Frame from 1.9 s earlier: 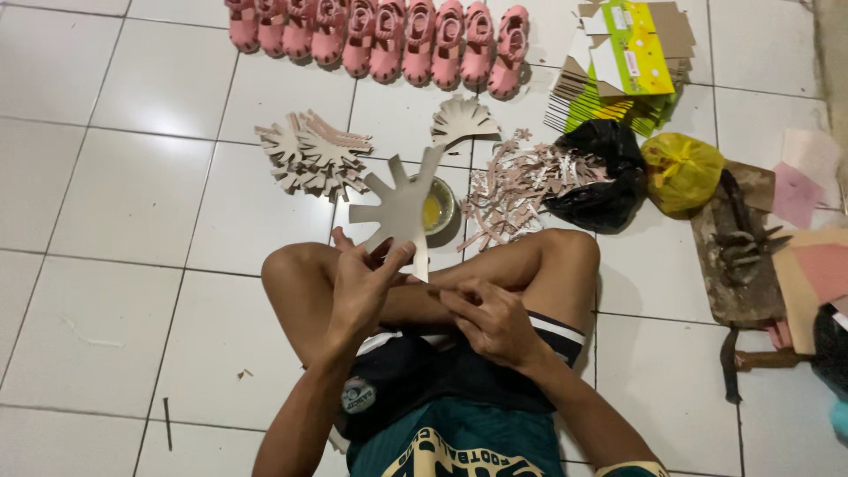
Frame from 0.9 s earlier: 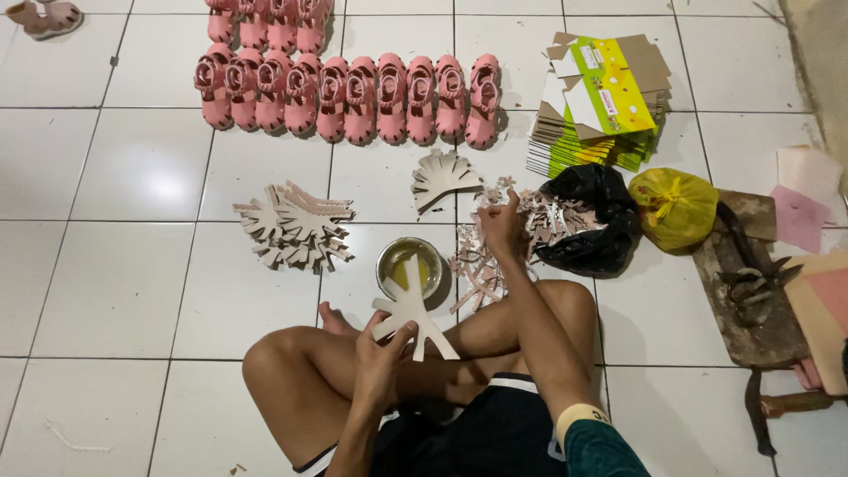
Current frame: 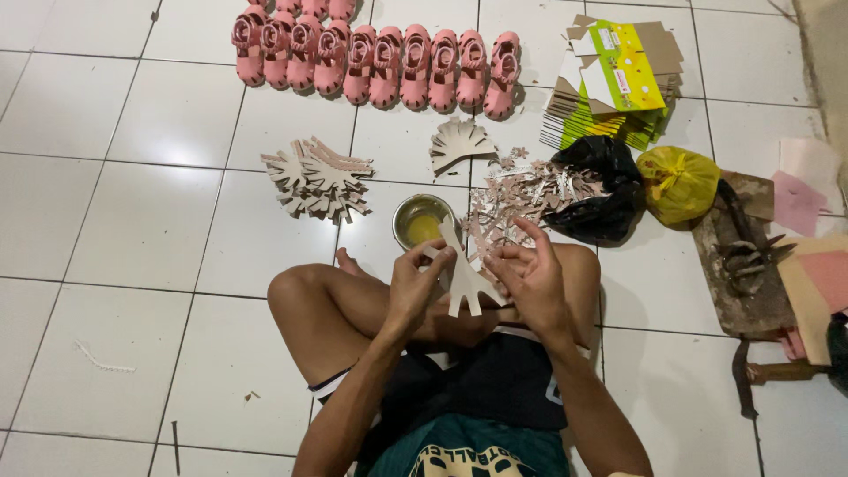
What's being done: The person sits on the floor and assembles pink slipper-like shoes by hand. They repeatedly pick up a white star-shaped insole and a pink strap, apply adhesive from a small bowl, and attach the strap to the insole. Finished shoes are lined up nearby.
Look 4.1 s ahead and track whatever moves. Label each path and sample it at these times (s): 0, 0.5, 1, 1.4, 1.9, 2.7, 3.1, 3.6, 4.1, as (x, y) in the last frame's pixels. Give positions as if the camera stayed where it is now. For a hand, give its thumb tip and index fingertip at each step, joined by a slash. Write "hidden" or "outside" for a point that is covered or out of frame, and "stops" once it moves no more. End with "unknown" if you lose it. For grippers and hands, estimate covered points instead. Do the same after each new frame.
white star-shaped shoe piece: (462, 276) (464, 286) (465, 288) (455, 289) (450, 286) (447, 279) (445, 278) (439, 272) (437, 271)
thin pink strap: (484, 254) (463, 254) (460, 254) (456, 256) (452, 256) (450, 252) stops
left hand: (450, 252)/(452, 242) (451, 253)/(454, 248) (452, 252)/(454, 249) (449, 250)/(454, 246) (438, 241)/(444, 237) (438, 244)/(437, 237) (446, 253)/(442, 247) (438, 255)/(440, 254) (443, 258)/(440, 254)
right hand: (490, 260)/(516, 221) (470, 264)/(495, 226) (467, 264)/(494, 215) (462, 268)/(488, 220) (459, 272)/(483, 227) (462, 269)/(475, 230) (458, 266)/(470, 226) stops

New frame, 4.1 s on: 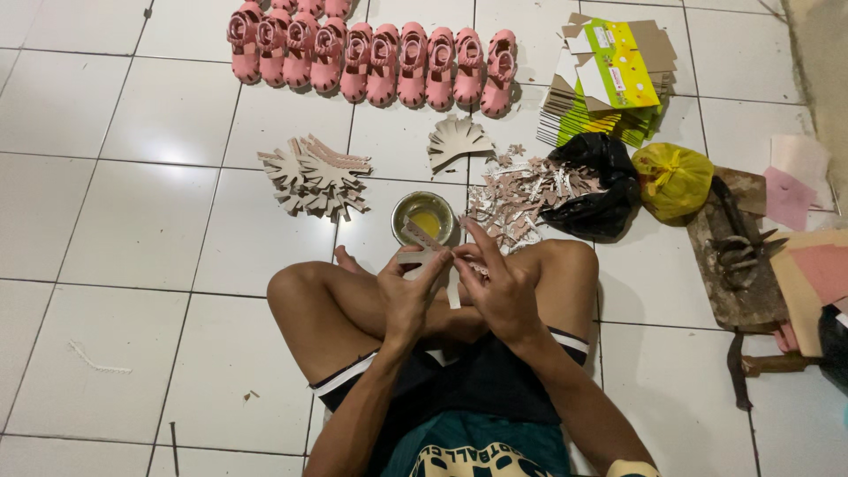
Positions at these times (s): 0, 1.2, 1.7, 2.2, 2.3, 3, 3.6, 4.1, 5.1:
white star-shaped shoe piece: (437, 268) (438, 263) (437, 266) (439, 268) (443, 271) (451, 284) (451, 289) (451, 288) (336, 177)
thin pink strap: (444, 249) (444, 250) (444, 253) (446, 253) (449, 254) (455, 265) (452, 265) (449, 263) (356, 172)
left hand: (443, 255)/(439, 251) (433, 255)/(422, 249) (434, 259)/(422, 249) (437, 255)/(426, 247) (445, 259)/(436, 249) (443, 250)/(448, 246) (435, 245)/(437, 232) (435, 255)/(439, 256) (338, 184)/(318, 169)
right hand: (456, 263)/(471, 218) (486, 249)/(526, 210) (482, 249)/(506, 215) (476, 263)/(500, 215) (466, 266)/(486, 218) (470, 278)/(488, 242) (471, 284)/(489, 249) (475, 287)/(488, 248) (507, 292)/(516, 275)

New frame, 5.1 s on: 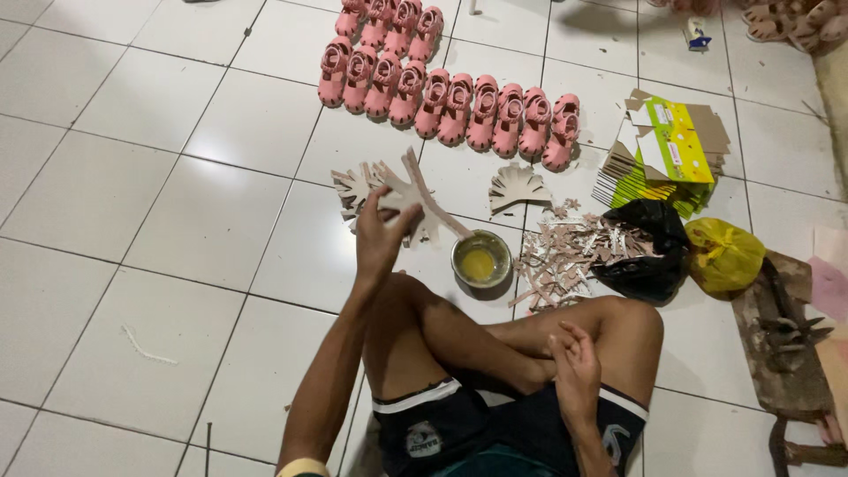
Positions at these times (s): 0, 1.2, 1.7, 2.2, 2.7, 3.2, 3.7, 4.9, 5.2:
white star-shaped shoe piece: (412, 205) (400, 190) stops
white star-shaped shoe piece: (517, 187) (509, 194) (525, 252) (426, 315) (438, 327) (486, 343) (497, 354) (505, 348) (503, 344)
left hand: (413, 212)/(392, 195) (489, 198)/(482, 194) (499, 272)/(496, 273) (416, 317)/(417, 313) (430, 323)/(430, 296) (474, 342)/(483, 299) (484, 353)/(495, 305) (492, 347)/(505, 297) (489, 341)/(499, 292)
right hand: (553, 339)/(561, 323) (544, 295)/(548, 280) (529, 268)/(550, 249) (465, 287)/(478, 259) (475, 298)/(484, 280) (575, 339)/(524, 296) (575, 351)/(524, 302) (545, 373)/(525, 321) (545, 384)/(520, 340)

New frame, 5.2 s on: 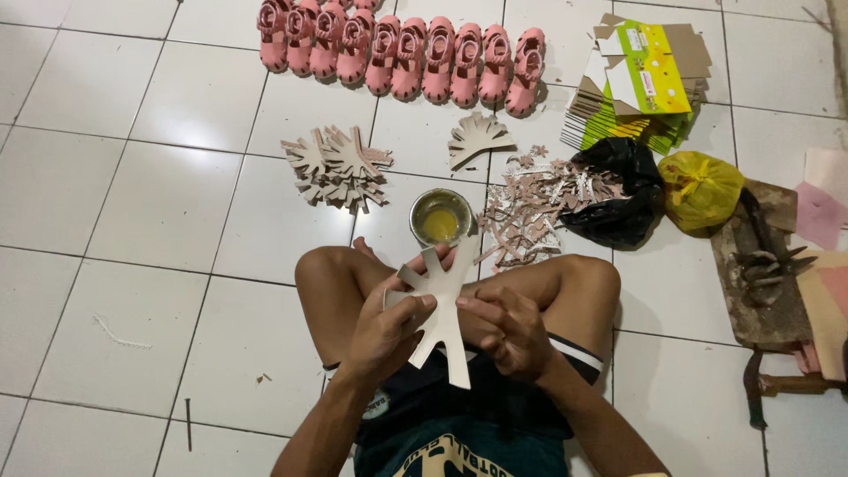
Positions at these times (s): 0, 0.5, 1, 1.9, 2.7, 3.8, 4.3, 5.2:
white star-shaped shoe piece: (443, 305) (444, 275) (448, 281) (438, 250) (456, 249) (450, 244) (440, 230) (422, 217)
left hand: (429, 303)/(443, 252) (435, 298)/(442, 300) (441, 300)/(450, 302) (448, 282)/(447, 278) (452, 280)/(459, 275) (446, 279)/(450, 280) (438, 266)/(442, 258) (426, 238)/(423, 227)
right hand: (487, 341)/(465, 299) (483, 300)/(483, 259) (482, 302)/(470, 274) (473, 306)/(488, 261) (482, 300)/(472, 269) (476, 300)/(467, 270) (468, 307)/(458, 280) (481, 303)/(480, 269)

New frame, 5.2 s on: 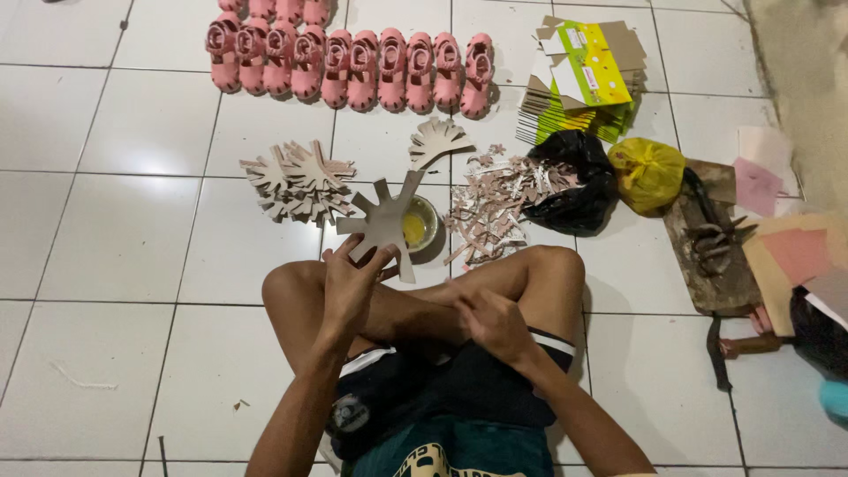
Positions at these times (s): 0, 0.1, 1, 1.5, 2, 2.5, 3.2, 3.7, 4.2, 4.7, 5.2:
white star-shaped shoe piece: (386, 224) (393, 224) (404, 258) (427, 269) (439, 283) (450, 298) (454, 296) (454, 298) (450, 296) stops
thin pink strap: hidden hidden (483, 191) (512, 209) (507, 239) (471, 248) (458, 263) (457, 266) (450, 267) stops
left hand: (391, 244)/(388, 233) (397, 242)/(397, 236) (393, 261)/(394, 259) (408, 263)/(407, 251) (420, 262)/(415, 243) (430, 262)/(431, 249) (439, 252)/(439, 250) (437, 254)/(440, 252) (437, 254)/(436, 251) (437, 255)/(435, 252) (439, 256)/(433, 239)
right hand: (453, 303)/(448, 270) (480, 276)/(488, 242) (476, 191)/(500, 168) (499, 219)/(555, 176) (499, 251)/(529, 216) (501, 257)/(524, 220) (470, 278)/(495, 233) (466, 283)/(488, 240) (459, 286)/(483, 236) (455, 286)/(476, 238) (456, 279)/(478, 236)

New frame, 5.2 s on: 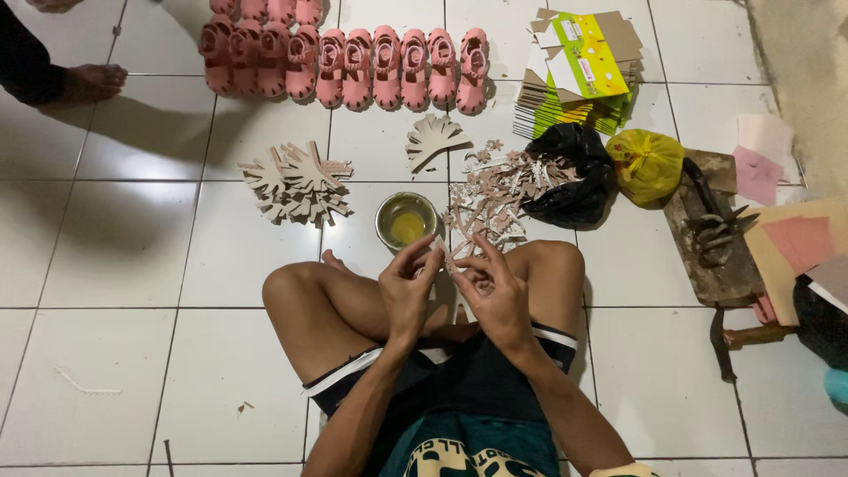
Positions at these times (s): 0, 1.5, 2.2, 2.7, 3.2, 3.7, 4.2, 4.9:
white star-shaped shoe piece: (448, 290) (446, 287) (446, 280) (441, 269) (436, 264) (434, 265) (433, 266) (445, 268)
left hand: (438, 254)/(431, 237) (436, 255)/(437, 245) (437, 257)/(435, 246) (445, 263)/(437, 253) (436, 256)/(429, 249) (432, 258)/(424, 253) (430, 259)/(422, 255) (436, 251)/(441, 254)
right hand: (455, 276)/(476, 233) (454, 267)/(470, 228) (461, 264)/(468, 226) (465, 262)/(485, 221) (490, 249)/(521, 207) (480, 251)/(529, 201) (485, 247)/(508, 212) (471, 252)/(494, 215)

